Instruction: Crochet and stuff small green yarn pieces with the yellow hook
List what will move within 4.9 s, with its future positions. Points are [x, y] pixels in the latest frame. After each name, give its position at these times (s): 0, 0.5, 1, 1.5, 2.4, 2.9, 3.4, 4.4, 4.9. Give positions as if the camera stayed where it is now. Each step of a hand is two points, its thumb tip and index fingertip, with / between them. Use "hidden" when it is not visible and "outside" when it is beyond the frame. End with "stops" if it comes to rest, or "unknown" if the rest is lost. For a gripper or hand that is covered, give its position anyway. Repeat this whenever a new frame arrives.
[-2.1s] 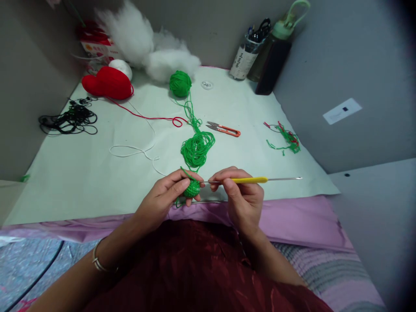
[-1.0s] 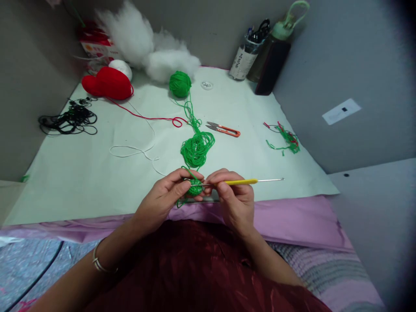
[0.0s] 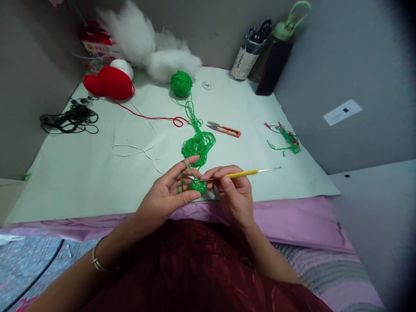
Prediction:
yellow-handled crochet hook: [241, 174] [240, 172] [241, 179] [242, 180] [244, 177] [221, 221] [243, 214] [245, 183] [243, 175]
left hand: [203, 192]/[200, 158] [201, 186]/[202, 168] [201, 189]/[201, 169] [203, 194]/[202, 170] [204, 197]/[199, 161] [200, 189]/[188, 156] [200, 190]/[204, 166] [204, 189]/[204, 164] [205, 194]/[199, 164]
right hand: [220, 177]/[215, 177] [219, 174]/[212, 174] [218, 178]/[211, 178] [219, 178]/[212, 176] [225, 182]/[218, 185] [201, 195]/[193, 192] [215, 197]/[207, 190] [219, 182]/[211, 181] [222, 178]/[214, 180]

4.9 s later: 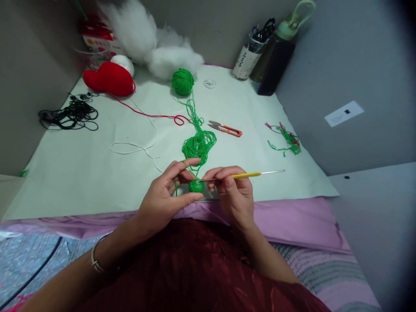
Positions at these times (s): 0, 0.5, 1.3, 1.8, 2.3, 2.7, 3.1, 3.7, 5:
yellow-handled crochet hook: [245, 175] [250, 189] [250, 201] [250, 208] [247, 185] [245, 177] [247, 178] [241, 174] [244, 193]
small green crocheted piece: [196, 186] [196, 188] [195, 190] [191, 189] [189, 192] [192, 190] [198, 189] [194, 188] [195, 186]
left hand: [206, 193]/[200, 163] [206, 193]/[203, 163] [206, 194]/[207, 166] [206, 195]/[197, 158] [194, 182]/[206, 172] [196, 185]/[204, 168] [199, 185]/[207, 169] [208, 195]/[202, 160] [204, 191]/[198, 160]
right hand: [224, 177]/[215, 180] [220, 190]/[210, 193] unknown

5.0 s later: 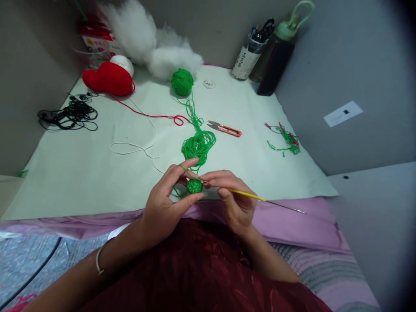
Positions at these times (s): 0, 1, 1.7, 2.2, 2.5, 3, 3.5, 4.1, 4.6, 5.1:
yellow-handled crochet hook: [244, 193] [239, 178] [264, 131] [258, 116] [281, 131] [270, 155] [267, 159] [247, 128] [217, 117] [220, 150]
small green crocheted piece: [194, 186] [197, 176] [210, 140] [230, 127] [204, 132] [182, 136] [183, 142] [180, 139] [188, 133] [163, 146]
left hand: [204, 192]/[198, 160] [191, 168]/[200, 158] [222, 151]/[206, 102] [233, 143]/[214, 85] [220, 129]/[199, 87] [196, 136]/[175, 90] [194, 147]/[174, 93] [160, 117]/[180, 97] [160, 123]/[178, 107] [155, 134]/[166, 111]
right hand: [218, 190]/[207, 186] [217, 172]/[211, 170] [243, 124]/[232, 126] [254, 103]/[233, 109] [242, 118]/[229, 118] [212, 140]/[197, 128] [212, 145]/[199, 135] [206, 123]/[197, 117] [207, 110]/[199, 112] [183, 138]/[167, 132]

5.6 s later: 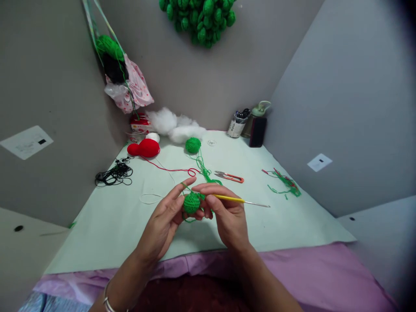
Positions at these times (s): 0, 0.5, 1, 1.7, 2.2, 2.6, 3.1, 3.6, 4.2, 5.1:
yellow-handled crochet hook: [229, 198] [230, 197] [233, 213] [243, 218] [251, 214] [257, 232] [245, 282] [245, 274] [261, 240] [252, 225]
small green crocheted piece: [192, 203] [197, 210] [195, 214] [194, 215] [199, 221] [199, 222] [205, 223] [206, 229] [195, 234] [201, 235]
left hand: [187, 192]/[196, 179] [192, 201]/[194, 179] [203, 220]/[193, 184] [203, 218]/[188, 178] [205, 225]/[195, 181] [204, 224]/[198, 184] [212, 224]/[200, 191] [206, 219]/[216, 196] [201, 238]/[206, 204] [212, 241]/[201, 203]
right hand: [208, 195]/[201, 193] [213, 197]/[206, 197] [209, 210]/[202, 211] [219, 211]/[213, 213] [231, 214]/[220, 216] [227, 230]/[215, 228] [207, 237]/[208, 233] [214, 237]/[209, 235] [231, 240]/[224, 235] [231, 224]/[225, 224]

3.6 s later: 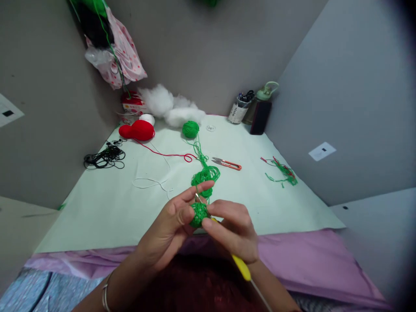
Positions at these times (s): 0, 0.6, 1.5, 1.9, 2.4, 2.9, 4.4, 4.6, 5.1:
yellow-handled crochet hook: [238, 261] [258, 228] [248, 212] [237, 202] [244, 208] stops
small green crocheted piece: [198, 215] [188, 219] [194, 221] [192, 220] [201, 215] [197, 212] stops
left hand: [199, 205]/[211, 181] [193, 223]/[201, 189] [205, 227]/[195, 189] [195, 209]/[204, 199] [199, 207]/[206, 197] [199, 203]/[205, 194] [196, 199]/[200, 201] stops
right hand: [208, 223]/[201, 222] [225, 226]/[217, 222] [226, 210]/[220, 210] [225, 203]/[219, 208] [222, 204]/[218, 203] [217, 205]/[212, 203] stops

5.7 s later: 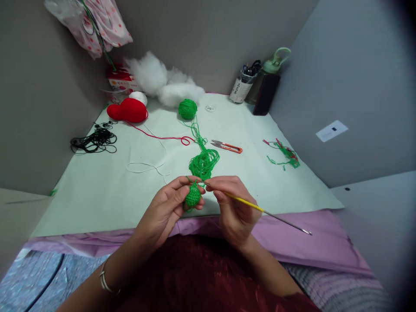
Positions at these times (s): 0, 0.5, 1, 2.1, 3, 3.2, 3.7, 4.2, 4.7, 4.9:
yellow-handled crochet hook: [244, 202] [246, 196] [245, 196] [245, 199] [243, 210] [230, 230] [245, 206] [243, 204] [249, 197] [250, 198]
left hand: [192, 185]/[198, 182] [191, 183]/[196, 187] [192, 184]/[196, 188] [193, 183]/[196, 187] [195, 184]/[193, 189] [196, 183]/[194, 187] [202, 188]/[206, 180] [200, 190]/[204, 178] [199, 191]/[196, 175] [197, 189]/[192, 181]
right hand: [215, 190]/[207, 187] [218, 190]/[209, 188] [216, 191]/[208, 187] [214, 194]/[207, 191] [209, 199]/[200, 194] [203, 203]/[195, 198] [214, 192]/[209, 187] [214, 189]/[208, 185] [221, 189]/[214, 187] [223, 189]/[215, 187]

